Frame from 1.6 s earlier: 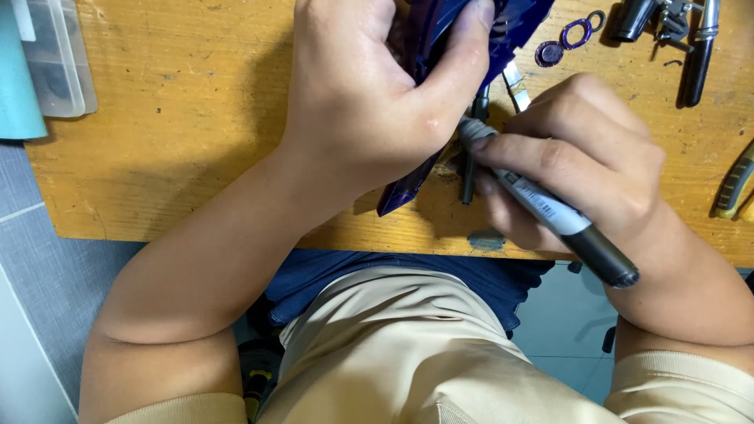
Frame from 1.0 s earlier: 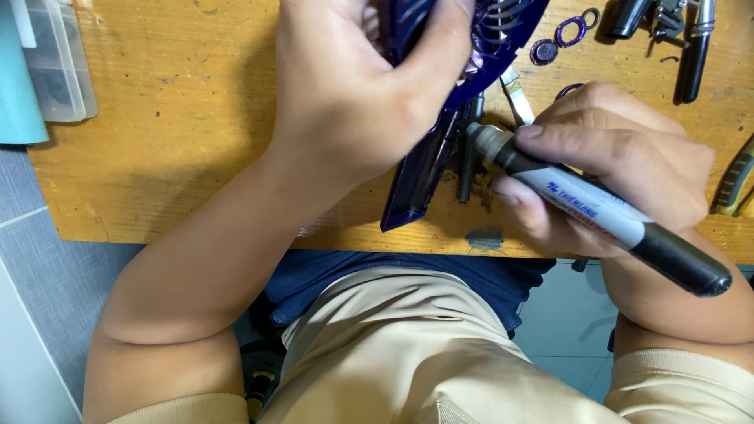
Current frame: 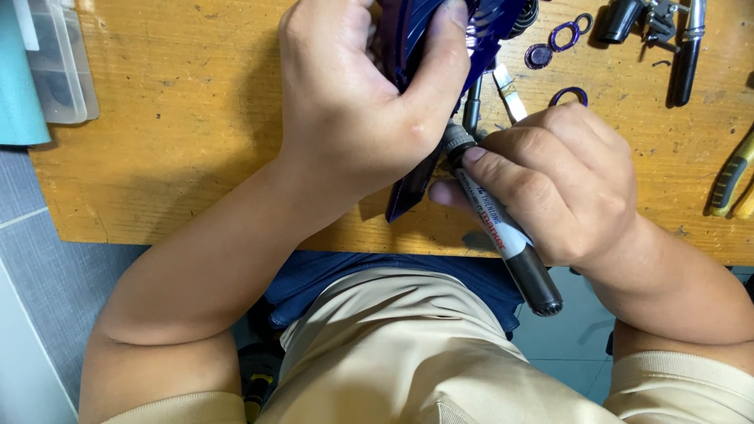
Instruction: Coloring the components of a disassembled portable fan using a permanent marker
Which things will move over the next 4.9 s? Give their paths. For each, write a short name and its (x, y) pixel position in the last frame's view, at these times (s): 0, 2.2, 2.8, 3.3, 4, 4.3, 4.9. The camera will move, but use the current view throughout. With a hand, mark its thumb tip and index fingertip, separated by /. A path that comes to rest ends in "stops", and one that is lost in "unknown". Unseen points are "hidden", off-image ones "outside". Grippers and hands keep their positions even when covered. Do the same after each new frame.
black and grey permanent marker: (501, 224) (616, 209) (530, 200) (598, 150) (558, 106) (524, 116) (505, 105)
purple fan half with spiral grille: (442, 65) hidden (441, 62) (389, 68) (517, 26) (509, 53) (452, 88)
right hand: (434, 189)/(477, 153) (507, 194)/(551, 128) (447, 207)/(462, 166) (508, 155)/(525, 106) (491, 119)/(505, 74) (456, 127)/(490, 93) (456, 99)/(489, 84)

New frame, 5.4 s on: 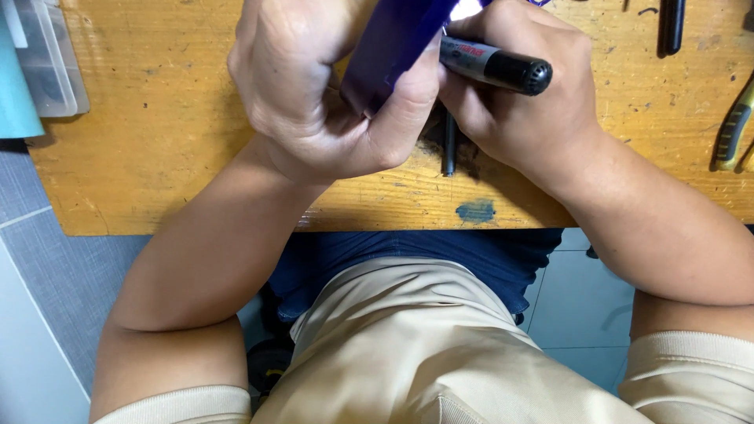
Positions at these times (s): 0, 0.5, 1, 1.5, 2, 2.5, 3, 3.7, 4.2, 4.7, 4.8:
black and grey permanent marker: (487, 64) (480, 58) (514, 48) (530, 82) (538, 90) (534, 60) (486, 60) (477, 50) (481, 72) (485, 59) (485, 61)
purple fan half with spiral grille: (395, 41) (371, 53) (371, 53) (395, 54) (377, 52) (392, 57) (374, 56) (373, 61) (385, 62) (378, 46) (375, 25)
left hand: (421, 45)/(361, 26) (429, 25)/(367, 76) (429, 29)/(398, 45) (423, 49)/(388, 48) (417, 28)/(373, 47) (428, 60)/(370, 11) (420, 37)/(366, 51) (423, 35)/(341, 97) (424, 54)/(338, 96) (418, 36)/(357, 84) (420, 3)/(348, 73)
right hand: (446, 46)/(467, 46) (420, 49)/(444, 40) (444, 62)/(465, 54) (462, 88)/(474, 49) (467, 82)/(467, 70) (460, 66)/(485, 42) (454, 59)/(467, 62) (452, 54)/(461, 64) (441, 80)/(464, 77) (437, 54)/(469, 55) (433, 59)/(491, 69)

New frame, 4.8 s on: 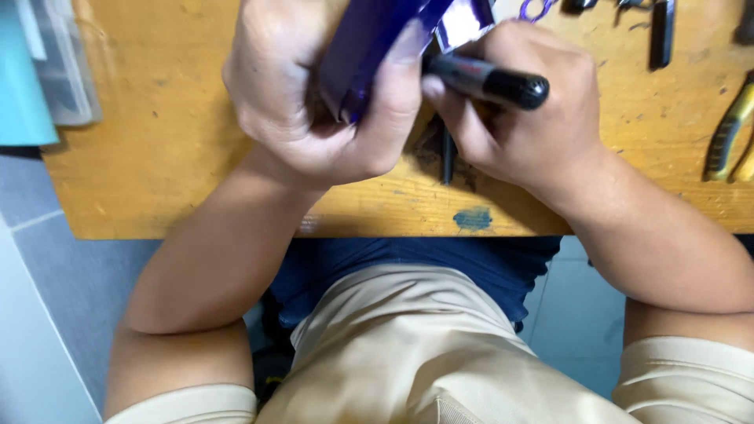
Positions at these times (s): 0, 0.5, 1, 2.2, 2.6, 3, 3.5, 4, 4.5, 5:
black and grey permanent marker: (481, 78) (662, 27) (603, 70) (727, 164) (732, 168) (722, 180) (664, 207) (675, 197) (713, 185) (753, 176)
purple fan half with spiral grille: (375, 47) outside outside outside outside outside outside outside stops
left hand: (417, 28)/(349, 90) outside outside outside outside outside outside outside outside outside
right hand: (431, 75)/(487, 84) (572, 65)/(632, 13) (435, 158)/(580, 61) (642, 158)/(713, 66) (632, 156)/(704, 67) (620, 167)/(711, 87) (572, 189)/(658, 134) (583, 173)/(660, 123) (622, 167)/(692, 102) (654, 160)/(741, 83)

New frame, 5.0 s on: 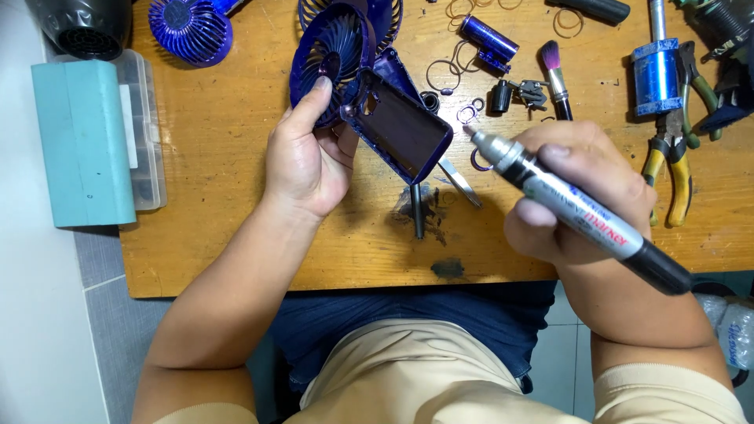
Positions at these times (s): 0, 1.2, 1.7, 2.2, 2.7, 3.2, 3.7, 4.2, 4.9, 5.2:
black and grey permanent marker: (577, 210) (556, 241) (547, 240) (519, 247) (584, 165) (445, 93) (464, 86) (478, 137) (551, 175) (509, 172)
purple fan half with spiral grille: (351, 87) (350, 87) (347, 86) (334, 80) (302, 127) (290, 118) (270, 99) stops
purple fan half with blades: (379, 29) (379, 29) (379, 29) (379, 29) (379, 29) (379, 29) (375, 42) (348, 34) (373, 37) (373, 48)
left hand: (327, 83)/(333, 67) (327, 81)/(331, 66) (323, 80)/(329, 65) (308, 72)/(315, 56) (288, 97)/(273, 55) (270, 92)/(250, 67) (293, 133)/(279, 128) (360, 82)/(412, 40) (344, 82)/(414, 70) (366, 100)/(414, 77)
right hand: (522, 204)/(552, 156) (497, 235)/(523, 197) (486, 232)/(514, 196) (454, 244)/(463, 210) (535, 168)/(541, 117) (388, 148)/(429, 81) (417, 119)/(447, 76) (412, 174)/(462, 125) (512, 185)/(512, 127) (464, 179)/(466, 133)

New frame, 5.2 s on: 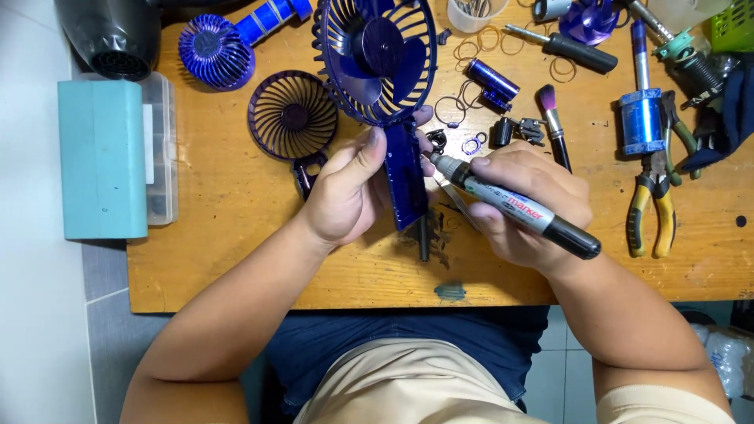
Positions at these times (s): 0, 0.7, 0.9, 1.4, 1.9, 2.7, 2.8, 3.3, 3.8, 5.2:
black and grey permanent marker: (512, 206) (512, 215) (512, 218) (513, 236) (519, 228) (510, 253) (521, 251) (510, 249) (495, 256) (498, 257)
purple fan half with blades: (385, 85) (388, 120) (388, 125) (389, 138) (377, 140) (373, 144) (376, 144) (428, 149) stops
left hand: (381, 134)/(424, 114) (408, 178)/(442, 140) (410, 187)/(436, 151) (420, 200)/(456, 152) (416, 200)/(450, 153) (414, 205)/(454, 163) (412, 208)/(455, 167) (408, 185)/(453, 192) (413, 186)/(459, 180) (412, 190)/(430, 193)
right hand: (471, 211)/(473, 168) (467, 213)/(491, 180) (466, 217)/(491, 180) (468, 246)/(484, 203) (472, 225)/(496, 192) (459, 258)/(475, 218) (474, 251)/(488, 221) (459, 249)/(475, 213) (450, 253)/(472, 220) (452, 251)/(473, 219)

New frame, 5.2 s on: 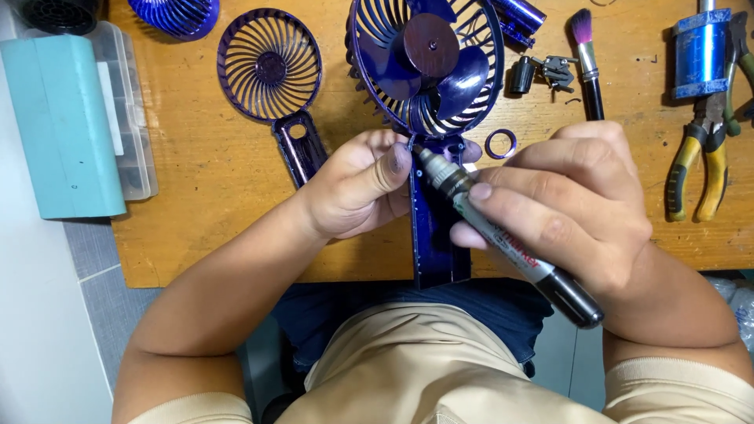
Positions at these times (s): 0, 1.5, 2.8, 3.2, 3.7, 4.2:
black and grey permanent marker: (507, 238) (560, 218) (525, 216) (579, 211) (525, 220) (510, 218)
purple fan half with blades: (431, 100) (452, 92) (469, 88) (433, 75) (419, 68) (429, 76)
left hand: (407, 155)/(430, 156) (435, 165)/(428, 181) (445, 168)/(453, 163) (411, 140)/(383, 183) (380, 122)/(450, 121) (391, 128)/(463, 124)
right hand: (452, 229)/(478, 191) (500, 205)/(513, 174) (473, 197)/(494, 166) (517, 195)/(532, 160) (466, 218)/(493, 183) (453, 218)/(476, 178)

